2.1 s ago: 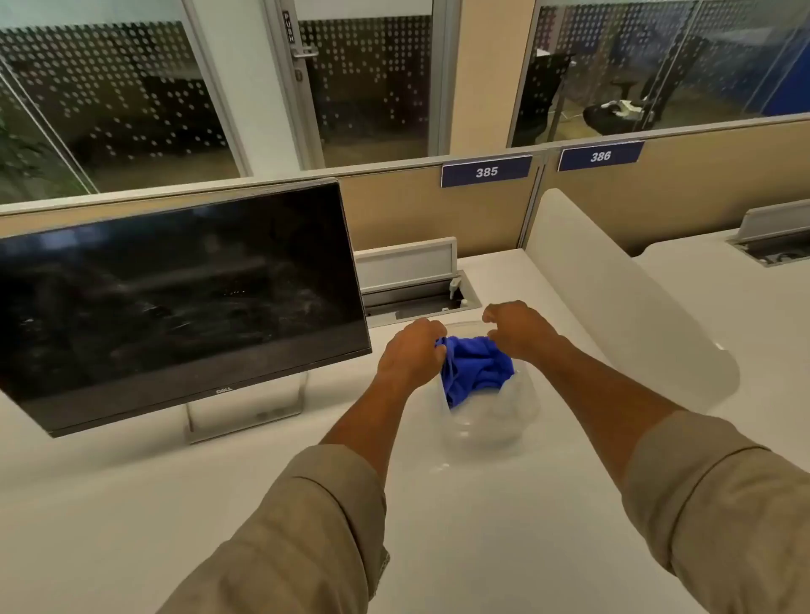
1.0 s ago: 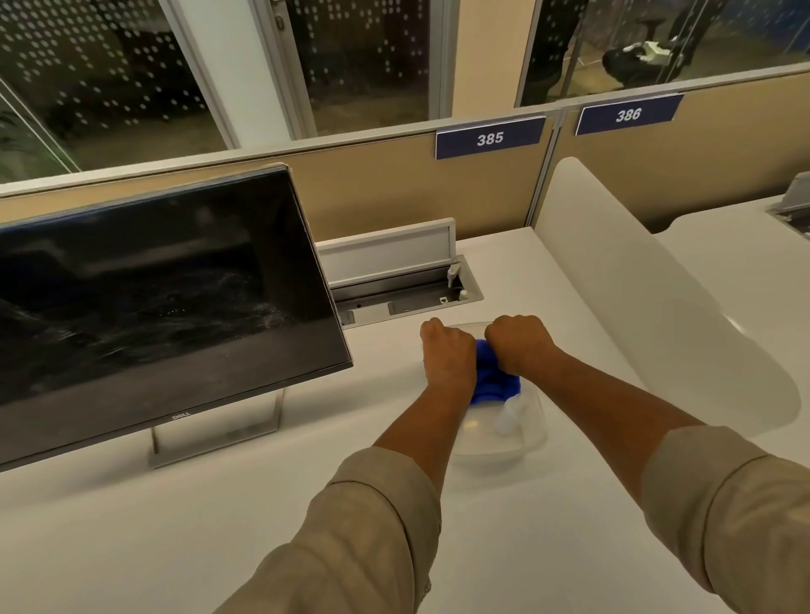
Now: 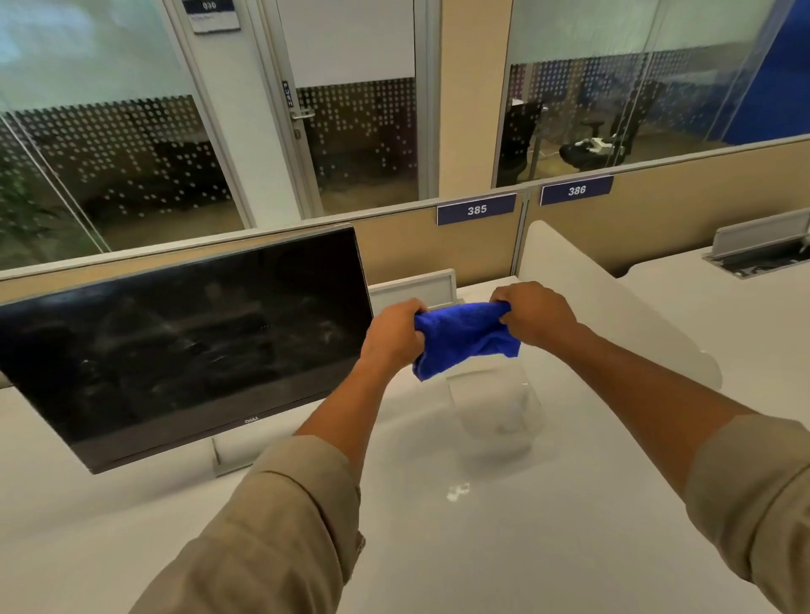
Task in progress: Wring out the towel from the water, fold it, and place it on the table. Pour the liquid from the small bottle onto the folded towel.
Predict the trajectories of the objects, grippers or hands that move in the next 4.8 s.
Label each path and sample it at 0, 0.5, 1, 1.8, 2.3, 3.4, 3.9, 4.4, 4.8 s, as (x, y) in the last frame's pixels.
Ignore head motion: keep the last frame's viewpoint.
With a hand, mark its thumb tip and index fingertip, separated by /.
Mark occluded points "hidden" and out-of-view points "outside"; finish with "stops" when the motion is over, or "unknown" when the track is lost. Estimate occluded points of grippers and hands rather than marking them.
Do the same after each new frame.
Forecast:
blue towel: (464, 335) (338, 463) (325, 537) (322, 524) (314, 528) (301, 533) (317, 522) stops
left hand: (411, 336)/(426, 320) (295, 450)/(309, 443) (292, 520)/(295, 512) (314, 584)/(313, 535) (285, 526)/(285, 529) (290, 535)/(300, 516) (398, 437)/(405, 432) (509, 399)/(511, 373) (529, 393)/(526, 382)
right hand: (509, 319)/(492, 315) (401, 420)/(392, 408) (385, 487)/(380, 476) (376, 535)/(372, 499) (390, 499)/(382, 498) (363, 523)/(360, 521) (452, 426)/(448, 416) (540, 409)/(543, 388) (531, 409)/(536, 391)

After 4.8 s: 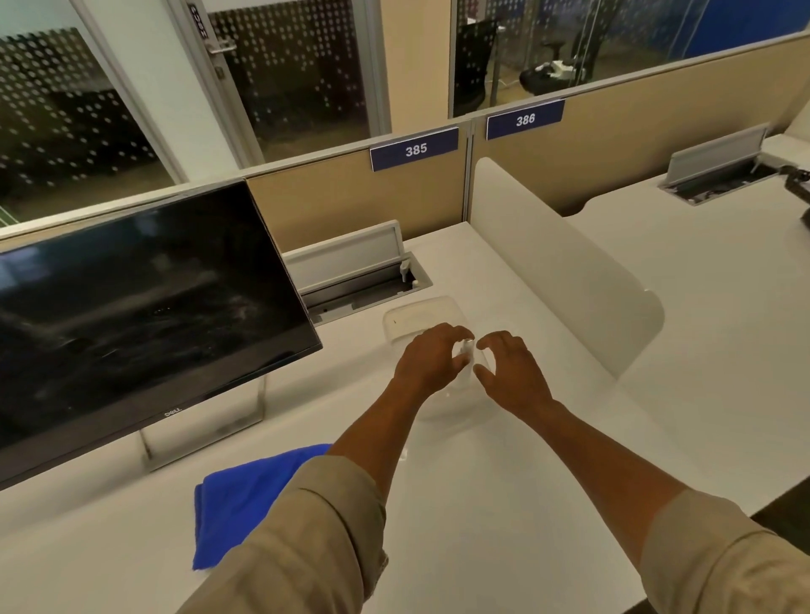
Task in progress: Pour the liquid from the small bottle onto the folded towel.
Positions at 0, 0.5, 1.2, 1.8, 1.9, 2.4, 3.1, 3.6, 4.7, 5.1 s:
blue towel: (251, 498) (251, 498) (251, 498) (251, 498) (251, 498) (251, 498) (251, 498) (251, 498) (244, 517) (258, 508)
small spray bottle: (464, 357) (451, 346) (342, 381) (328, 421) (340, 425) (402, 430) (417, 447) (408, 434) (256, 499) (293, 466)
small clear bottle cap: hidden (448, 328) (321, 364) (304, 419) (316, 423) (346, 420) (381, 441) (372, 448) stops
left hand: (472, 351)/(471, 339) (453, 328)/(449, 325) (324, 376)/(329, 360) (320, 419)/(312, 413) (330, 422)/(321, 418) (359, 421)/(353, 416) (381, 445)/(381, 432) (355, 442)/(361, 414) (216, 567)/(216, 511) (221, 564)/(218, 513)
right hand: (476, 366)/(481, 347) (446, 357)/(456, 331) (310, 401)/(333, 373) (310, 439)/(327, 415) (324, 438)/(339, 423) (383, 443)/(398, 424) (396, 464)/(412, 445) (379, 443)/(399, 415) (238, 524)/(238, 481) (281, 487)/(279, 460)

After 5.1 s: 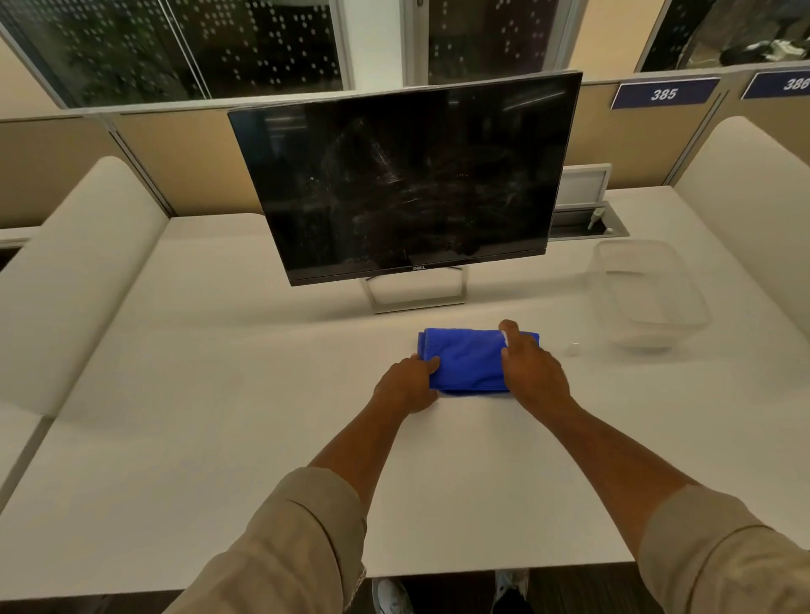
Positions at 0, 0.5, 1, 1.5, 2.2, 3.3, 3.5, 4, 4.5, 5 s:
small spray bottle: (506, 339) (483, 354) (485, 357) (487, 361) (574, 332) (617, 343) (616, 351) stops
left hand: (439, 391)/(434, 357) (439, 388)/(434, 359) (437, 387)/(434, 356) (436, 387)/(433, 357) (529, 361)/(536, 361) (618, 352)/(612, 345) (601, 347)/(603, 339) (557, 315)/(558, 315) (463, 315)/(466, 302) (459, 347)/(450, 323)
right hand: (508, 347)/(505, 328) (485, 367)/(481, 336) (532, 346)/(528, 320) (495, 370)/(488, 345) (577, 333)/(576, 337) (614, 338)/(620, 326) (630, 327)/(630, 322) (665, 278)/(655, 280) (514, 309)/(517, 302) (496, 346)/(504, 327)

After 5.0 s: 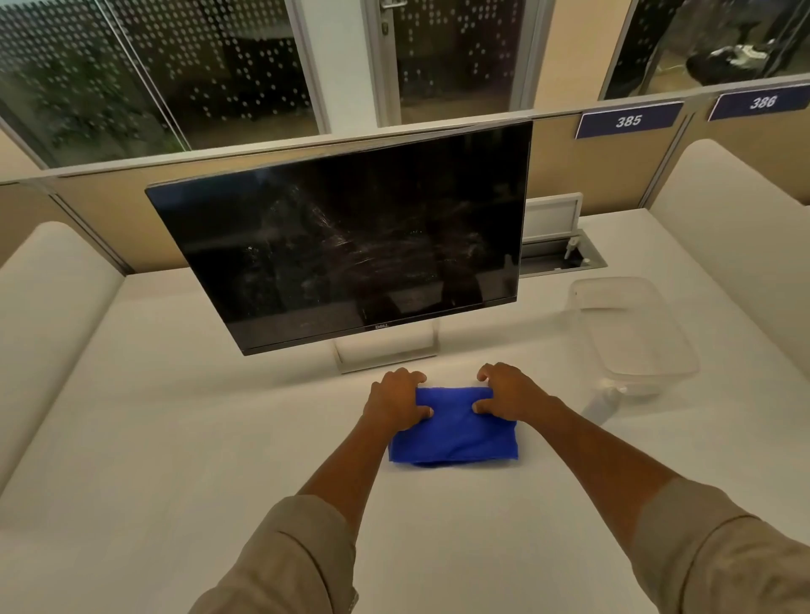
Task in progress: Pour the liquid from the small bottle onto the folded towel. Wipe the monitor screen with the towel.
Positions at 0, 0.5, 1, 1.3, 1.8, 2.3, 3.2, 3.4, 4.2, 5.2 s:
blue towel: (453, 425) (443, 419) (390, 380) (332, 378) (308, 353) (277, 227) (249, 329) (251, 357) (200, 321) (261, 236)
left hand: (432, 409)/(422, 379) (416, 396)/(412, 385) (392, 390)/(387, 353) (337, 371)/(344, 344) (336, 317)/(329, 320) (157, 200)/(167, 160) (138, 201)/(181, 187) (132, 203)/(172, 196) (138, 209)/(175, 184) (174, 218)/(194, 188)
right hand: (472, 406)/(480, 381) (460, 395)/(466, 385) (402, 336)/(414, 343) (372, 318)/(361, 338) (315, 326)/(341, 261) (301, 222)/(317, 156) (290, 360)/(263, 331) (284, 368)/(260, 346) (238, 315)/(214, 297) (304, 201)/(293, 176)

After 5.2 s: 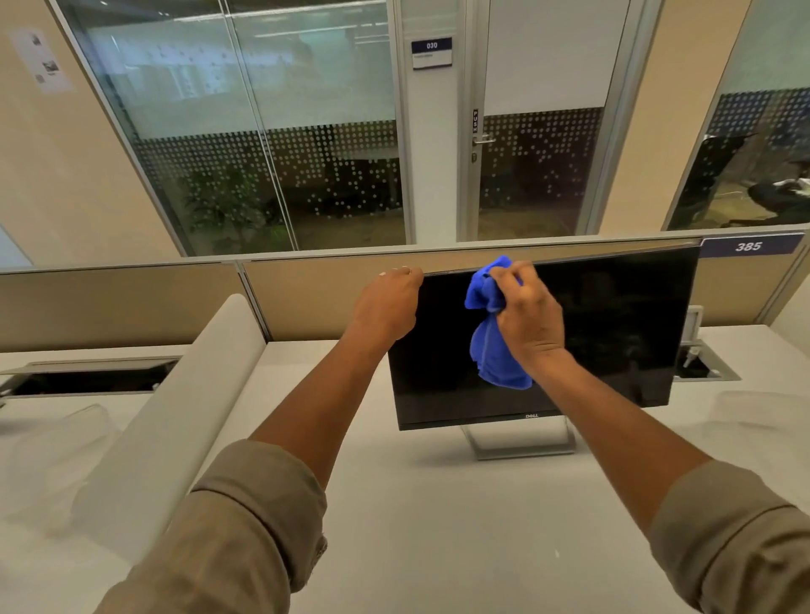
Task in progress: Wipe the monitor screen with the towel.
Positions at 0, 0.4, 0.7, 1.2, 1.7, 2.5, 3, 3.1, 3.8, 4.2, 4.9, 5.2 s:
blue towel: (491, 327) (453, 341) (520, 318) (446, 325) (466, 408) (517, 351) (395, 424) (401, 436) (554, 415) (560, 361) (462, 370) (570, 352)
right hand: (506, 300)/(499, 279) (459, 313)/(452, 294) (535, 283)/(529, 258) (450, 296)/(440, 278) (480, 417)/(462, 396) (522, 329)/(530, 304) (411, 428)/(392, 404) (419, 438)/(399, 419) (578, 403)/(590, 384) (577, 340)/(599, 328) (474, 365)/(475, 340) (583, 339)/(599, 311)

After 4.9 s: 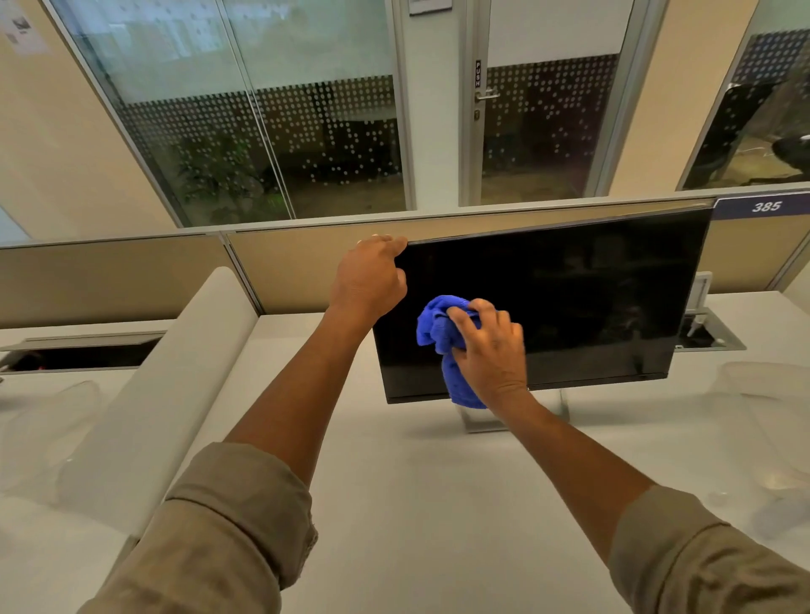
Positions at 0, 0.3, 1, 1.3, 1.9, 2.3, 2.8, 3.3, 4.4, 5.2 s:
blue towel: (449, 344) (564, 324) (413, 355) (435, 376) (635, 369) (560, 309) (544, 327) (661, 261) (543, 372) (484, 413)
left hand: (391, 268)/(400, 244) (393, 267)/(402, 242) (395, 268)/(417, 234) (400, 270)/(418, 235) (417, 279)/(421, 240) (414, 276)/(421, 241) (414, 274)/(424, 240) (412, 275)/(424, 242) (396, 278)/(409, 243) (393, 272)/(410, 235)
right hand: (462, 339)/(464, 312) (579, 310)/(597, 280) (423, 357)/(413, 331) (448, 379)/(437, 360) (655, 350)/(675, 336) (572, 295)/(584, 267) (567, 302)/(566, 284) (682, 237)/(701, 209) (541, 357)/(558, 339) (502, 409)/(485, 389)

